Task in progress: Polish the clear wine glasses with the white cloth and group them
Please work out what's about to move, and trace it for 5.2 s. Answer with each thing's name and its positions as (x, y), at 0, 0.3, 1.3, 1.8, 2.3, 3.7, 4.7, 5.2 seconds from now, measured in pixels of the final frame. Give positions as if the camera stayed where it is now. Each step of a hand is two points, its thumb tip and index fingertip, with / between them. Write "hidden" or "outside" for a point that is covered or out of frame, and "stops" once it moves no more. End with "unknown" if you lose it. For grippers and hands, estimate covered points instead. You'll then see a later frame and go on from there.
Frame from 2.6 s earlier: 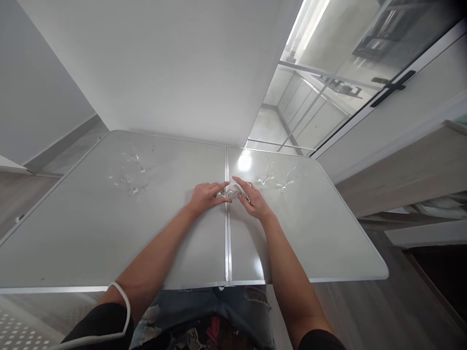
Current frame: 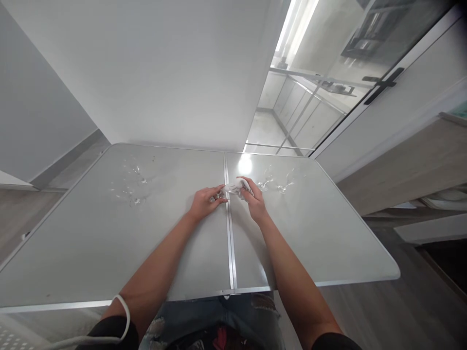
white cloth: (238, 187) (249, 179) (227, 194) (231, 187) (232, 190) (232, 191) (239, 187) (248, 185)
clear wine glass: (228, 192) (229, 188) (224, 197) (226, 191) (225, 188) (216, 186) (220, 186) (215, 178)
left hand: (228, 201)/(226, 187) (226, 198)/(223, 187) (228, 204)/(223, 202) (220, 189)/(217, 200) (222, 199)/(220, 206) (214, 188)/(214, 175) (221, 196)/(217, 177) (214, 186)/(206, 172)
right hand: (243, 188)/(238, 181) (253, 182)/(256, 172) (234, 197)/(230, 194) (239, 188)/(222, 188) (223, 195)/(222, 193) (234, 188)/(230, 191) (231, 189)/(231, 187) (246, 190)/(243, 187)

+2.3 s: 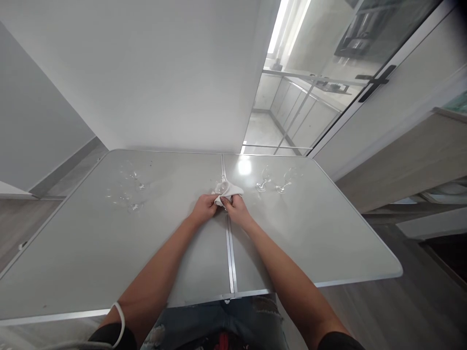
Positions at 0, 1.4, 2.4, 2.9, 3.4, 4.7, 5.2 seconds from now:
white cloth: (229, 193) (229, 193) (236, 189) (245, 187) (227, 201) (291, 227) hidden
clear wine glass: (221, 191) (212, 189) (214, 189) (209, 182) (215, 190) (296, 197) (291, 201)
left hand: (220, 202)/(218, 209) (210, 191)/(210, 178) (218, 199)/(214, 180) (211, 189)/(203, 175) (218, 199)/(212, 180) (209, 190)/(215, 191) (218, 195)/(220, 195)
right hand: (220, 197)/(220, 196) (231, 190)/(227, 193) (228, 192)/(228, 189) (243, 191)/(240, 189) (227, 202)/(224, 197) (289, 204)/(290, 206) unknown

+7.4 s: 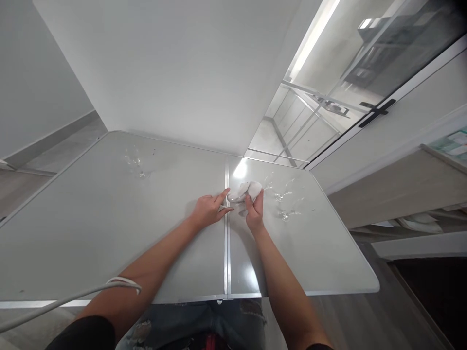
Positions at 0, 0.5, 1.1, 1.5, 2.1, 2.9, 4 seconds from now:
white cloth: (247, 193) (245, 193) (237, 195) (243, 196) (239, 193) (243, 194) (237, 198)
left hand: (230, 209)/(228, 190) (231, 209)/(227, 193) (231, 211)/(228, 193) (231, 212)/(229, 194) (229, 207)/(225, 191) (230, 207)/(227, 192) (226, 202)/(219, 210)
right hand: (247, 195)/(248, 187) (247, 192)/(245, 186) (241, 196)/(240, 194) (247, 193)/(244, 196) (241, 194)/(239, 192) (247, 193)/(245, 191) (254, 189)/(240, 183)

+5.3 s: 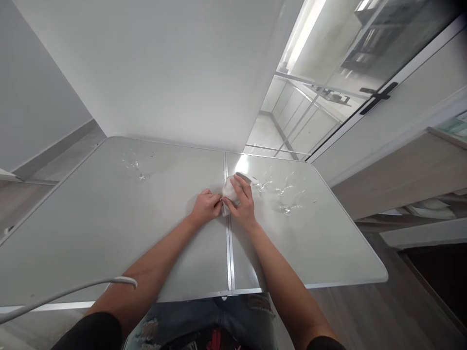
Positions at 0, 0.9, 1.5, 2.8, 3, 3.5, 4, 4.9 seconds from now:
white cloth: (233, 190) (228, 201) (223, 189) (220, 214) (220, 205) (220, 204) (239, 198) (232, 204)
clear wine glass: (229, 196) (225, 197) (217, 188) (218, 188) (217, 187) (216, 188) (210, 183) (216, 190)
left hand: (220, 199)/(218, 206) (216, 200)/(220, 203) (222, 195)/(220, 182) (214, 189)/(220, 176) (216, 191)/(217, 175) (217, 192)/(216, 175) (214, 190)/(202, 175) (224, 200)/(215, 183)
right hand: (227, 197)/(229, 181) (225, 194)/(225, 200) (223, 197)/(221, 189) (220, 201)/(216, 204) (218, 205)/(217, 197) (219, 203)/(219, 193) (246, 185)/(245, 185) (233, 193)/(232, 189)

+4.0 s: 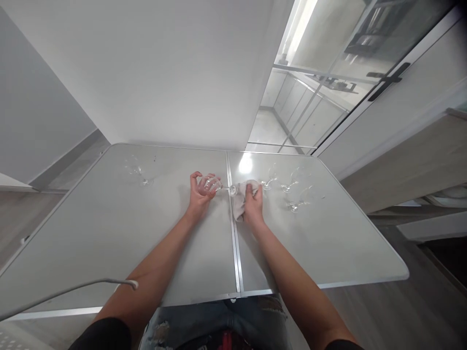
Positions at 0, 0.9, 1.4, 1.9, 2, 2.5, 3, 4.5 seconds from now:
white cloth: (243, 197) (236, 204) (244, 201) (230, 203) (231, 204) (265, 214) (271, 218) (176, 184)
clear wine glass: (212, 185) (218, 191) (214, 188) (219, 192) (221, 193) (270, 190) (273, 193) (271, 198)
clear wine glass: (137, 172) (137, 172) (137, 172) (137, 172) (137, 172) (137, 172) (137, 172) (171, 162)
left hand: (216, 191)/(204, 177) (227, 201)/(217, 184) (225, 195)/(211, 179) (226, 201)/(218, 182) (229, 205)/(221, 184) (220, 191)/(221, 188) (221, 192)/(224, 193) (196, 180)/(201, 180)
right hand: (249, 184)/(248, 184) (236, 193)/(235, 188) (245, 191)/(242, 193) (224, 202)/(225, 195) (225, 203)/(227, 200) (263, 194)/(263, 196) (271, 200)/(273, 199) (166, 168)/(170, 170)

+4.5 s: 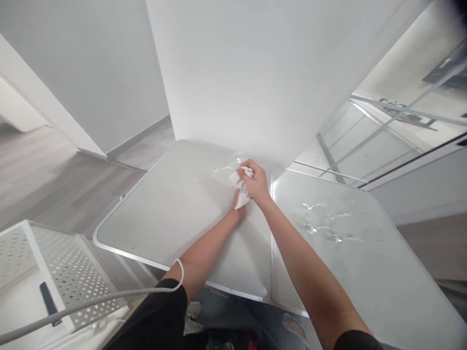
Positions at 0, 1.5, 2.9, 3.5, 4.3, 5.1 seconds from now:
white cloth: (242, 186) (284, 212) (270, 203) (297, 207) (290, 211) (303, 206)
clear wine glass: (233, 165) (261, 196) (255, 195) (278, 205) (280, 203) (284, 204)
left hand: (252, 186)/(255, 186) (273, 196)/(274, 194) (265, 192)/(265, 195) (269, 194)/(278, 202) (278, 203)/(275, 208) (281, 210)/(275, 219)
right hand: (238, 170)/(239, 172) (284, 214)/(276, 201) (277, 216)/(266, 205) (307, 207)/(300, 208) (299, 199)/(286, 203) (291, 210)/(293, 195)

